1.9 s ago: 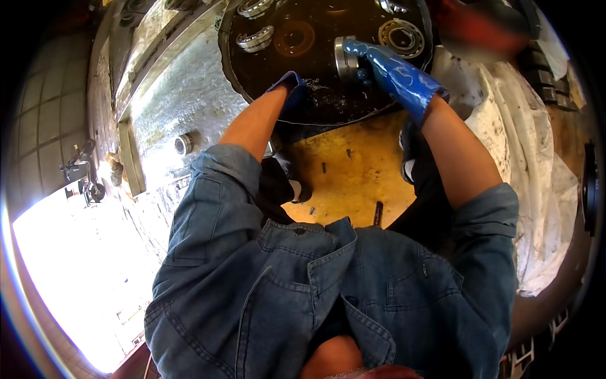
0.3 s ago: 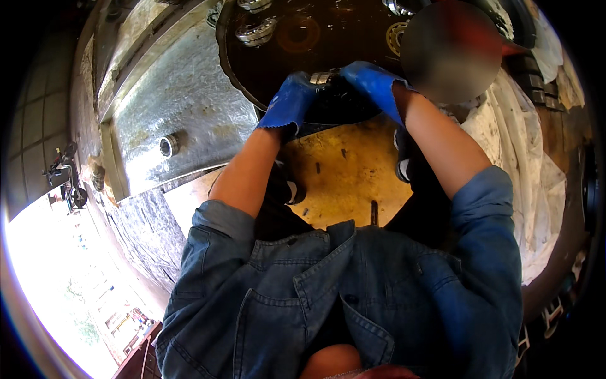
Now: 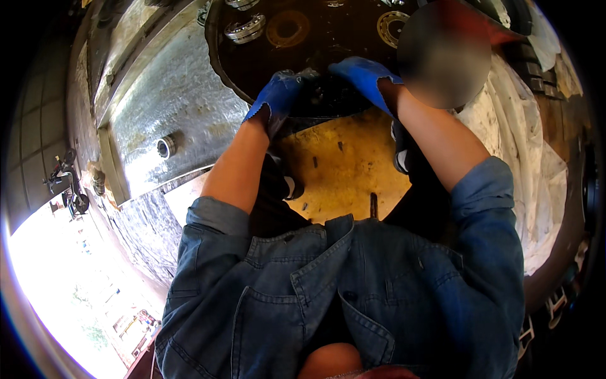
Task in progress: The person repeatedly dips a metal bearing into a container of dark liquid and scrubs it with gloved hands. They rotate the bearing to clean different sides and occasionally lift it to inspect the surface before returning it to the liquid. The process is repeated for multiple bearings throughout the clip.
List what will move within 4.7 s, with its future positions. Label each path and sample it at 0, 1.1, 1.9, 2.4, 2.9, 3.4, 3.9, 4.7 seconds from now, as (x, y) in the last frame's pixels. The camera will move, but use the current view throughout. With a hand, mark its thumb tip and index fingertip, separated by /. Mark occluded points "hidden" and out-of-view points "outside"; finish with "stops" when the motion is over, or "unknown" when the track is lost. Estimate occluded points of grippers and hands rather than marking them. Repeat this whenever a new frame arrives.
large steel roller bearing: (316, 83) (312, 86) (322, 93) (328, 74) (315, 82) (316, 71) (321, 61) (326, 74)
left hand: (305, 80)/(312, 82) (300, 82)/(306, 88) (302, 80)/(309, 78) (297, 57)/(309, 52) (270, 61)/(278, 45) (267, 50)/(265, 28) (269, 65)/(271, 41) (281, 70)/(284, 45)
right hand: (338, 75)/(334, 76) (337, 89)/(339, 90) (319, 80)/(335, 75) (325, 88)/(333, 83) (316, 89)/(319, 81) (312, 84)/(323, 75) (325, 76)/(331, 67) (330, 72)/(336, 62)

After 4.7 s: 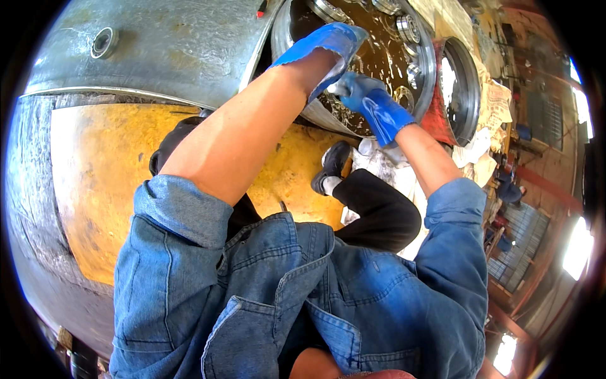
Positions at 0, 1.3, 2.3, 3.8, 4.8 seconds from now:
large steel roller bearing: (335, 88) hidden (333, 77) (328, 88) (317, 85)
left hand: (332, 64)/(346, 50) (348, 108)/(351, 104) (335, 131)/(331, 131) (328, 125)/(329, 126) (323, 115)/(322, 116)
right hand: (344, 91)/(347, 86) (328, 88)/(329, 84) (332, 86)/(334, 82) (327, 96)/(332, 84) (316, 88)/(323, 87)

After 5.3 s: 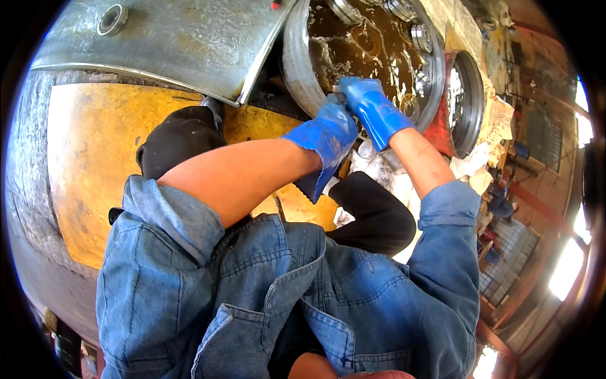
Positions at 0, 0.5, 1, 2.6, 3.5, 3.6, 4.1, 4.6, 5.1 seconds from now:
large steel roller bearing: (338, 90) (331, 87) (342, 89) (342, 75) (338, 77) (347, 83) (368, 89) (380, 85) (367, 79)
left hand: (338, 128)/(336, 129) (330, 120)/(330, 119) (347, 124)/(347, 125) (334, 125)/(333, 127) (341, 120)/(344, 117) (348, 127)/(351, 124) (352, 79)/(343, 64) (373, 77)/(365, 66) (367, 65)/(365, 54)
right hand: (338, 93)/(342, 91) (331, 88)/(337, 86) (345, 96)/(350, 87) (334, 83)/(341, 79) (332, 91)/(338, 85) (340, 88)/(347, 80) (371, 99)/(366, 92) (383, 95)/(387, 82) (376, 97)/(369, 87)

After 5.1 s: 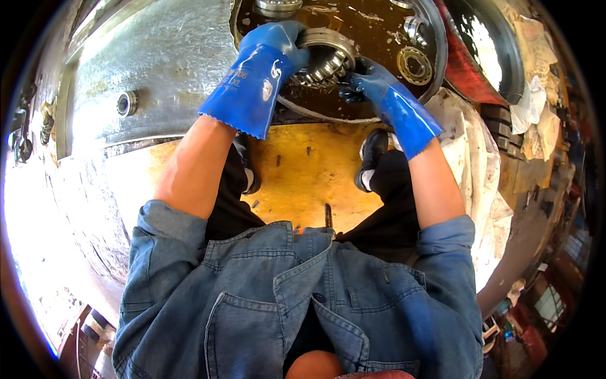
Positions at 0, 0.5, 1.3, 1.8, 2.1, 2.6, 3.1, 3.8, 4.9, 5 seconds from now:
large steel roller bearing: (322, 59) (323, 80) (319, 82) (314, 75) (315, 73) hidden hidden hidden (328, 72) (325, 78)
left hand: (306, 47)/(302, 37) (309, 70)/(309, 63) (308, 76)/(308, 73) (303, 64)/(293, 52) (304, 48)/(295, 29) (304, 50)/(300, 38) (307, 55)/(299, 45) (308, 56)/(300, 48) (300, 45)/(295, 29) (299, 47)/(294, 31)
right hand: (341, 72)/(338, 63) (331, 81)/(335, 53) (330, 82)/(327, 71) (325, 92)/(326, 85) (321, 90)/(324, 86) (328, 88)/(333, 81) (330, 89)/(334, 82) (332, 86)/(338, 80) (330, 87)/(332, 83) (328, 91)/(329, 83)

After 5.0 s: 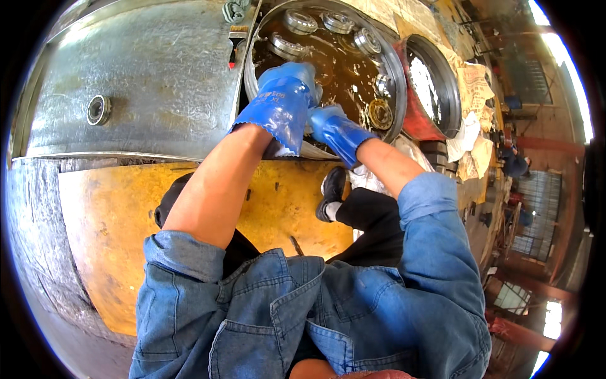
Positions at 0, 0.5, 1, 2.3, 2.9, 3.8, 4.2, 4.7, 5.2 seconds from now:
large steel roller bearing: (310, 118) (306, 119) (306, 118) hidden (310, 125) (329, 98) hidden hidden hidden
left hand: (315, 90)/(309, 75) (317, 89)/(308, 74) (314, 85)/(305, 72) (318, 85)/(308, 71) (313, 82)/(302, 76) (324, 75)/(311, 69) (313, 75)/(298, 69) (308, 78)/(295, 73) (314, 75)/(299, 68)
right hand: (312, 130)/(311, 123) (309, 126)/(308, 122) (308, 125)/(309, 119) (311, 128)/(312, 122) (313, 130)/(311, 122) (315, 122)/(316, 113) (307, 130)/(314, 123) (302, 123)/(303, 117) (310, 126)/(312, 121)

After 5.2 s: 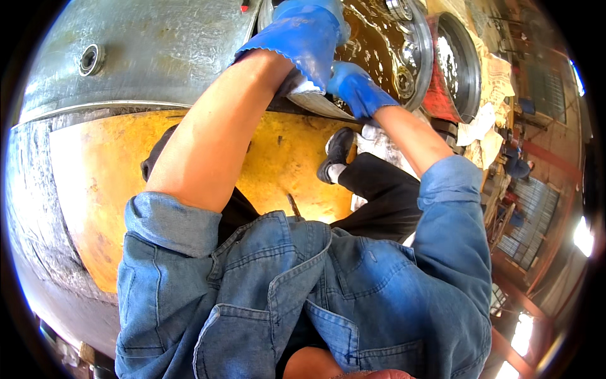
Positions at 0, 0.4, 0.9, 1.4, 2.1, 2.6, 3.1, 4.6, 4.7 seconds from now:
left hand: (344, 27)/(327, 17) (321, 26)/(310, 20) (338, 28)/(323, 21) (331, 28)/(317, 21) (360, 37)/(346, 29) (353, 33)/(341, 27) (336, 28)/(324, 22) (350, 73)/(341, 65) (359, 67)/(351, 59)
right hand: (326, 82)/(328, 78) (311, 79)/(322, 76) (316, 73)/(322, 68) (318, 80)/(320, 75) (338, 72)/(336, 65) (337, 70)/(337, 64) (329, 68)/(325, 62) (387, 74)/(392, 64) (390, 71)/(397, 61)

